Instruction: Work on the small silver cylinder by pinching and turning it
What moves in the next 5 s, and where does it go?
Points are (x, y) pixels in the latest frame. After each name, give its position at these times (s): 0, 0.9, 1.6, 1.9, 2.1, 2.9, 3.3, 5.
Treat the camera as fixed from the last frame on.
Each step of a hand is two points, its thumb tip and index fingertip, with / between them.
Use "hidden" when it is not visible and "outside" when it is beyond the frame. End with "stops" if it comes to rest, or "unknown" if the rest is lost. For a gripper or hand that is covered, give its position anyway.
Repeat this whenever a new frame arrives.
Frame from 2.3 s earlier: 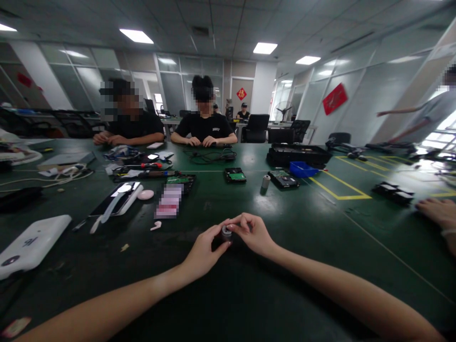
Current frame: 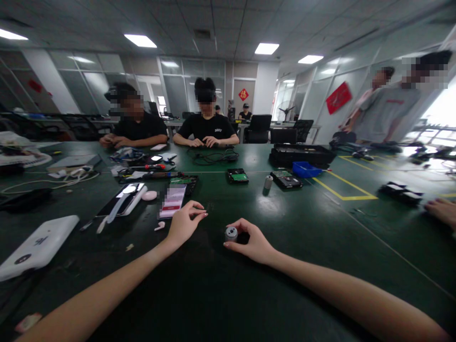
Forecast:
left hand: (208, 214)/(205, 211) (236, 240)/(231, 213) (237, 247)/(237, 232) (236, 249)/(237, 230) (236, 248)/(237, 229) (236, 248)/(236, 233) (237, 247)/(236, 228) (236, 244)/(237, 229)
right hand: (227, 246)/(228, 230) (243, 239)/(241, 220) (232, 228)/(237, 227) (254, 207)/(265, 208) (257, 215)/(263, 213) (231, 226)/(243, 226) (229, 227)/(237, 226) unknown

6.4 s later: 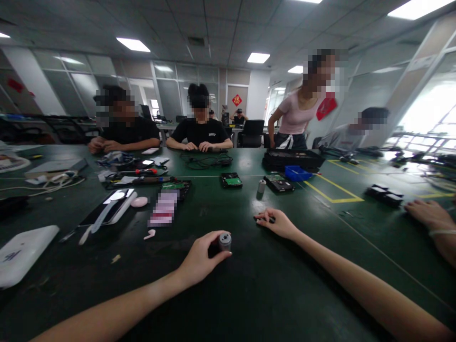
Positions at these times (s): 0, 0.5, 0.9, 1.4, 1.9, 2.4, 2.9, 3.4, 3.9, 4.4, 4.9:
right hand: (259, 223)/(270, 223) (227, 237)/(245, 240) (226, 238)/(238, 241) (232, 235)/(240, 234) (225, 234)/(237, 235) (249, 223)/(258, 223) (231, 228)/(241, 228) (226, 234)/(236, 240) (225, 238)/(229, 239) (227, 236)/(230, 227) (250, 218)/(260, 221)

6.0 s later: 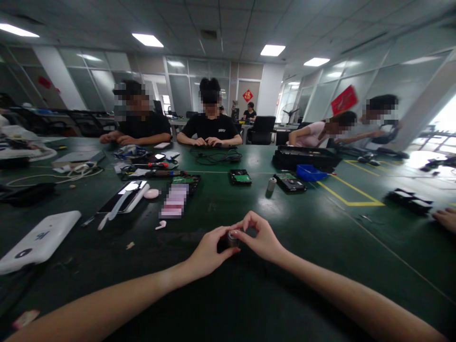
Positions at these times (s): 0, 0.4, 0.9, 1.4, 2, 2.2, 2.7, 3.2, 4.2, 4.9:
left hand: (239, 251)/(239, 231) (233, 243)/(237, 228) (237, 234)/(238, 228) (207, 216)/(205, 217) (235, 230)/(232, 220) (237, 233)/(235, 222) (232, 235)/(238, 230) (239, 233)/(237, 229) (238, 232)/(231, 230) (240, 249)/(232, 223)
right hand: (236, 232)/(246, 230) (235, 250)/(232, 226) (234, 250)/(230, 234) (233, 250)/(229, 233) (232, 251)/(231, 235) (233, 251)/(231, 235) (233, 250)/(232, 235) (233, 250)/(232, 235) (233, 251)/(232, 233) (244, 248)/(240, 223)

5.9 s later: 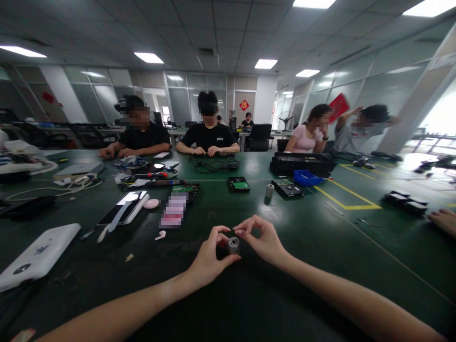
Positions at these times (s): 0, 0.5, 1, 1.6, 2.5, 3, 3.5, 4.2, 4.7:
left hand: (238, 257)/(231, 231) (239, 258)/(231, 233) (239, 257)/(236, 236) (239, 258)/(236, 237) (240, 258)/(235, 236) (239, 258)/(239, 242) (239, 258)/(239, 244) (240, 258)/(240, 241) (240, 258)/(240, 240)
right hand: (242, 229)/(249, 231) (264, 224)/(277, 226) (234, 238)/(251, 242) (237, 234)/(248, 236) (264, 225)/(272, 223) (239, 238)/(246, 232) (233, 241)/(242, 238) (247, 223)/(257, 221) (263, 226)/(264, 220)

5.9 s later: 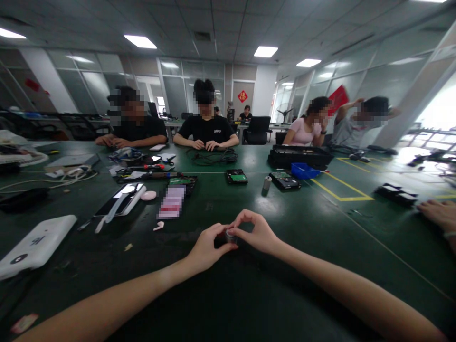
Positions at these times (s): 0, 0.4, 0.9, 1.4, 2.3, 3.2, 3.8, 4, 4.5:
right hand: (231, 230)/(236, 226) (256, 217)/(264, 217) (246, 216)/(255, 218) (233, 224)/(244, 227) (230, 236)/(237, 233) (255, 214)/(257, 213) (229, 232)/(236, 230) stops

